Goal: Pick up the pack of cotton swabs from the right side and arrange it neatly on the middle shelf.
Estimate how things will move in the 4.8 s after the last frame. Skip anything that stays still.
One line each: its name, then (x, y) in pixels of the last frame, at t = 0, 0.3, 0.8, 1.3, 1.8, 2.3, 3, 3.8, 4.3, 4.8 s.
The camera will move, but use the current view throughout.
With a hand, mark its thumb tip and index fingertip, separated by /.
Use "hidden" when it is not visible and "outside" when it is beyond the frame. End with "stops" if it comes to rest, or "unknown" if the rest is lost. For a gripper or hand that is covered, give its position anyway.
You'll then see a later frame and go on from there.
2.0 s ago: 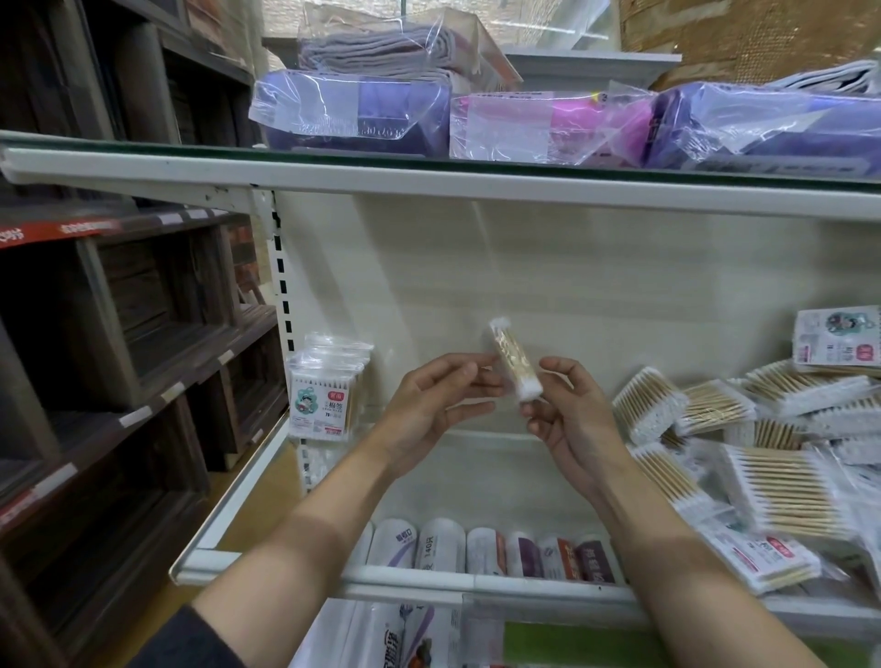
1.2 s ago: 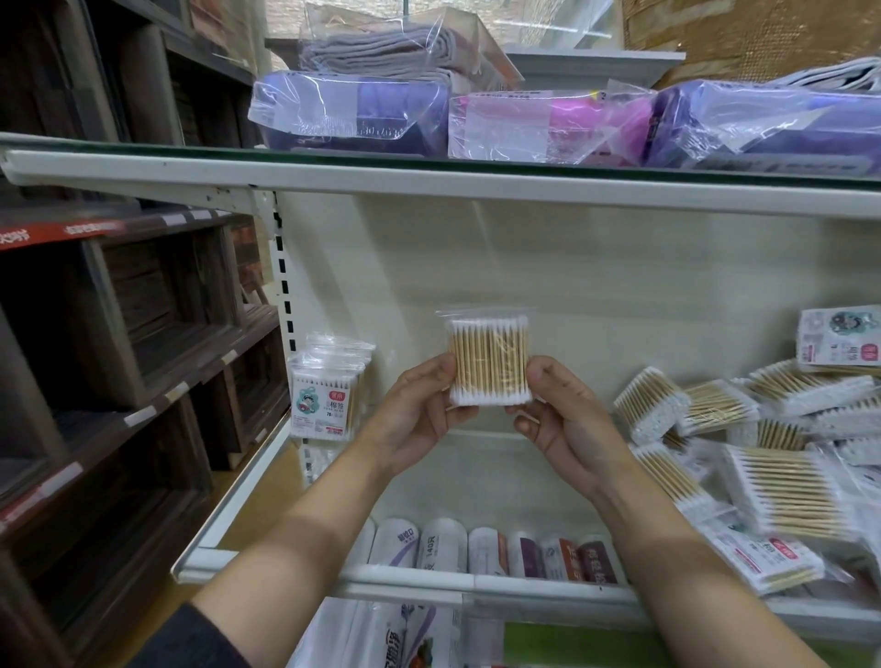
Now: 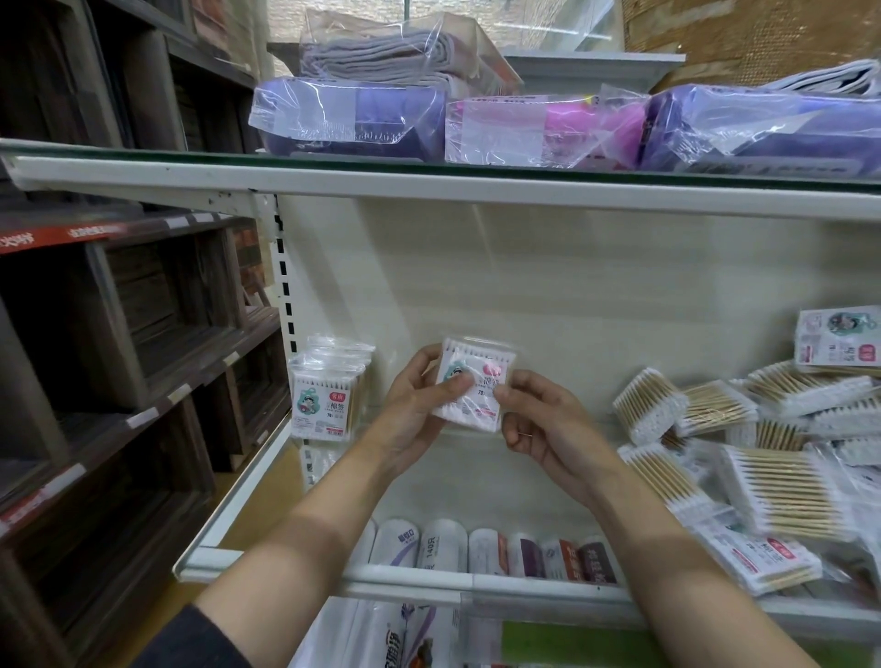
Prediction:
pack of cotton swabs: (472, 384) (489, 368) (484, 367) (334, 373) (318, 417) stops
pack of cotton swabs: (668, 479) (668, 479) (668, 479) (668, 479) (668, 479) (668, 479) (602, 426) (516, 348) stops
left hand: (475, 386)/(467, 361) (464, 355)/(474, 355) (463, 366)/(457, 368) (306, 366)/(322, 367) (289, 406)/(279, 392) (472, 383)/(474, 379) (618, 434)/(591, 405) (494, 357)/(503, 356) (490, 372)/(504, 365) (498, 361)/(504, 360)
right hand: (489, 391)/(489, 389) (515, 371)/(503, 369) (517, 367)/(502, 368) (357, 380)/(371, 377) (333, 416)/(341, 393) (493, 389)/(486, 383) (642, 382)/(622, 381) (532, 359)/(523, 363) (553, 366)/(519, 358) (555, 368)/(517, 354)

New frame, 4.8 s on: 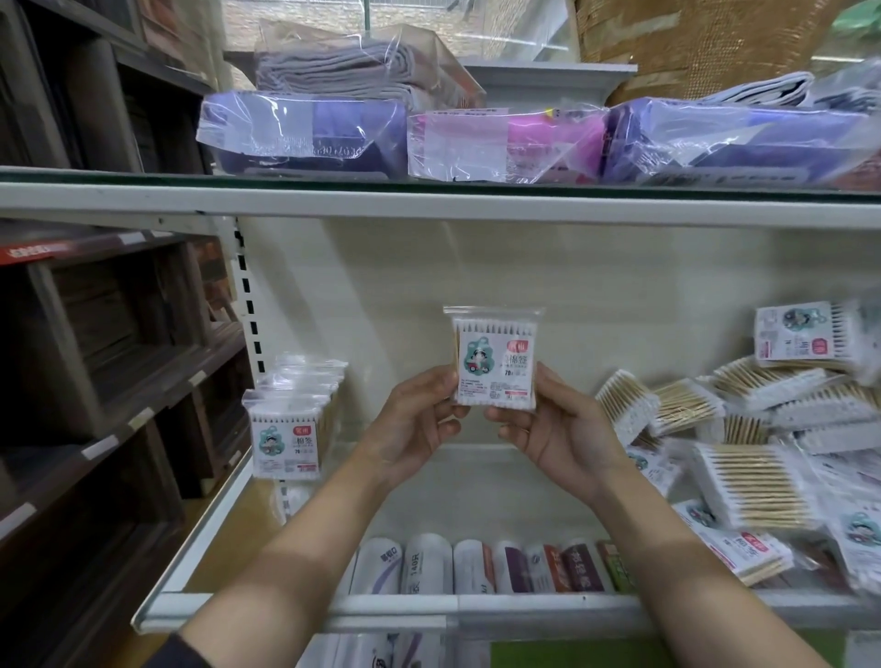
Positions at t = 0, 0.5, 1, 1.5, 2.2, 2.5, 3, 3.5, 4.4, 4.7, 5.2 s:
pack of cotton swabs: (494, 361) (482, 357) (490, 355) (487, 364) (472, 399) (463, 393) (471, 386) (451, 410) (262, 465) (278, 461) (278, 461)
left hand: (473, 374)/(479, 371) (480, 385)/(473, 371) (473, 384)/(482, 376) (453, 380)/(479, 375) (472, 398)/(464, 369) (458, 389)/(452, 367) (453, 368)/(456, 360) (434, 402)/(423, 387) (260, 446)/(239, 406) (324, 401)/(325, 355) (537, 397)/(540, 391)
right hand: (530, 379)/(492, 365) (506, 392)/(498, 372) (520, 377)/(525, 376) (525, 386)/(528, 386) (490, 398)/(474, 400) (480, 413)/(477, 402) (499, 388)/(492, 393) (480, 406)/(476, 403) (310, 458)/(324, 465) (380, 419)/(393, 438) (615, 385)/(632, 366)

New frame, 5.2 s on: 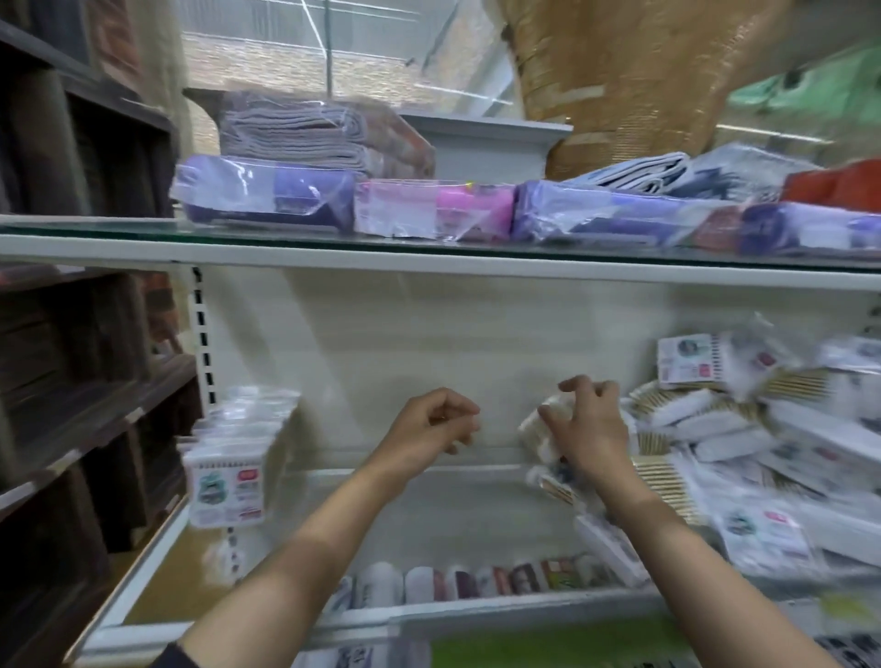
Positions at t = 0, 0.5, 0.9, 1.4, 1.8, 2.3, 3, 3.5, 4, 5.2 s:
pack of cotton swabs: (553, 427) (463, 393) (442, 374) (442, 391) (425, 389) (443, 384) (444, 390) (442, 390) (442, 394) (428, 382)
left hand: (475, 420)/(477, 414) (444, 401)/(435, 401) (426, 393)/(425, 388) (425, 400)/(412, 392) (417, 384)/(439, 386) (417, 377)/(432, 382) (417, 398)/(426, 396) (415, 394)/(427, 389) (419, 396)/(438, 392) (395, 374)/(432, 378)
right hand: (544, 407)/(560, 391) (501, 395)/(495, 382) (476, 386)/(462, 383) (459, 406)/(471, 413) (465, 402)/(466, 398) (464, 400)/(465, 396) (473, 408)/(460, 401) (472, 408)/(454, 403) (478, 402)/(453, 402) (470, 403)/(458, 398)

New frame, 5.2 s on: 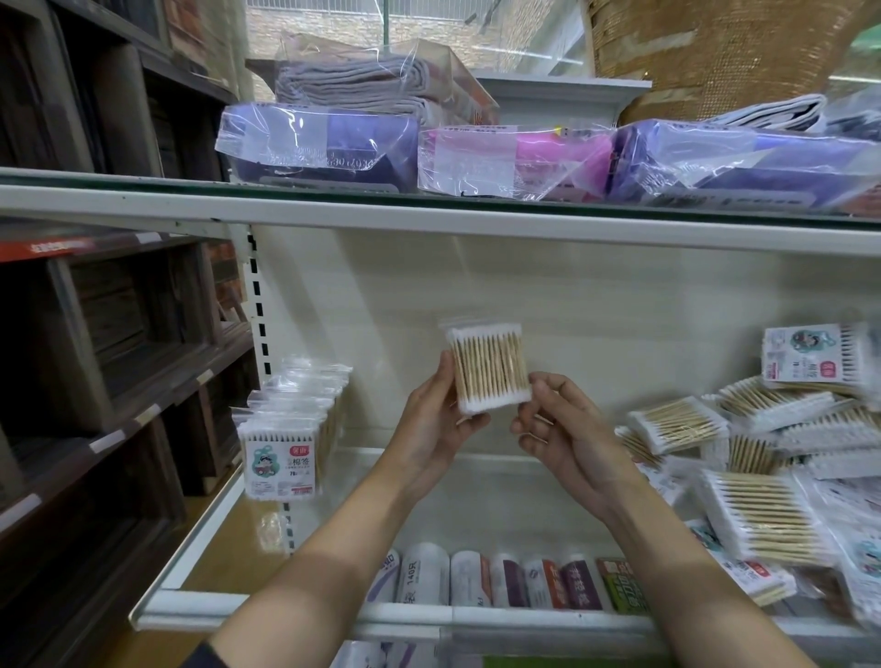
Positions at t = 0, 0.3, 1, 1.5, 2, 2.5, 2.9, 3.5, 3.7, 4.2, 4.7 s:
pack of cotton swabs: (489, 366) (487, 374) (480, 384) (343, 385) (271, 483) (263, 485) stops
pack of cotton swabs: (677, 424) (677, 424) (677, 424) (677, 424) (677, 424) (677, 424) (679, 427) (515, 374) (495, 362) (513, 374) (515, 380)
left hand: (453, 355)/(492, 361) (450, 359)/(495, 370) (477, 363)/(515, 370) (352, 389)/(346, 346) (270, 414)/(264, 398) (487, 415)/(492, 405) (580, 433)/(589, 424) (486, 367)/(494, 364) (469, 363)/(473, 350) (494, 388)/(505, 367) (491, 388)/(505, 367)
right hand: (540, 393)/(521, 385) (527, 409)/(521, 412) (508, 407)/(506, 423) (348, 413)/(366, 398) (283, 488)/(289, 452) (504, 432)/(506, 426) (636, 432)/(663, 412) (535, 402)/(527, 340) (527, 369)/(516, 350) (551, 382)/(512, 379) (555, 386)/(512, 376)

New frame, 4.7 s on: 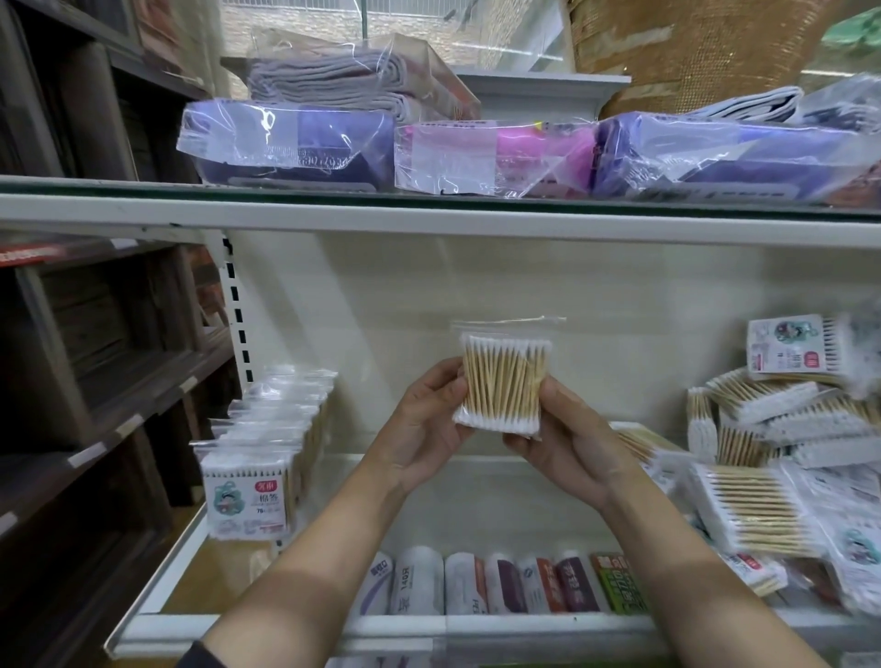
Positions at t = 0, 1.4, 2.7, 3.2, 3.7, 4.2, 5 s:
pack of cotton swabs: (502, 381) (508, 383) (298, 444) (225, 521) (214, 535) (228, 531) (228, 531)
pack of cotton swabs: (659, 475) (659, 475) (659, 475) (659, 475) (659, 475) (601, 449) (516, 411)
left hand: (479, 390)/(493, 368) (491, 392)/(500, 372) (277, 454)/(256, 442) (202, 528)/(193, 521) (249, 442)/(216, 412) (492, 437)/(487, 430) (494, 387)/(488, 390)
right hand: (543, 387)/(500, 377) (532, 405)/(486, 379) (319, 456)/(312, 441) (241, 535)/(257, 528) (257, 527)/(312, 511) (540, 454)/(534, 459) (536, 402)/(523, 390)

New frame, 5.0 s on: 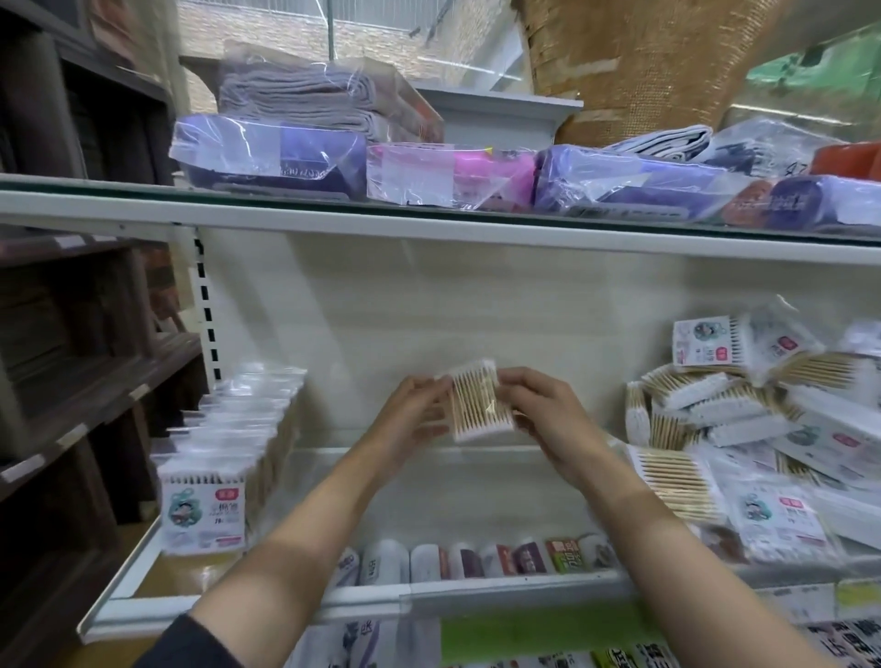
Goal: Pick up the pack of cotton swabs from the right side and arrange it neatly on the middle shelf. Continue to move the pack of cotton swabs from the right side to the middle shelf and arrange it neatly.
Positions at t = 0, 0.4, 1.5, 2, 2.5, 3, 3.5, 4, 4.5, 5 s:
pack of cotton swabs: (476, 401) (448, 382) (478, 376) (452, 373) (458, 380) (460, 384) (340, 364) (170, 519) (183, 537) (201, 540)
left hand: (456, 380)/(451, 384) (439, 363)/(449, 362) (466, 396)/(458, 382) (420, 358)/(460, 362) (421, 362)/(468, 370) (458, 361)/(491, 364) (374, 389)/(332, 293) (147, 411)/(162, 357) (237, 365)/(243, 342) (333, 360)/(338, 352)
right hand: (494, 394)/(483, 383) (484, 376)/(458, 371) (501, 385)/(493, 375) (498, 388)/(494, 386) (497, 391)/(490, 403) (496, 390)/(497, 391) (379, 363)/(343, 350) (186, 492)/(183, 474) (212, 502)/(221, 447) (222, 526)/(224, 427)

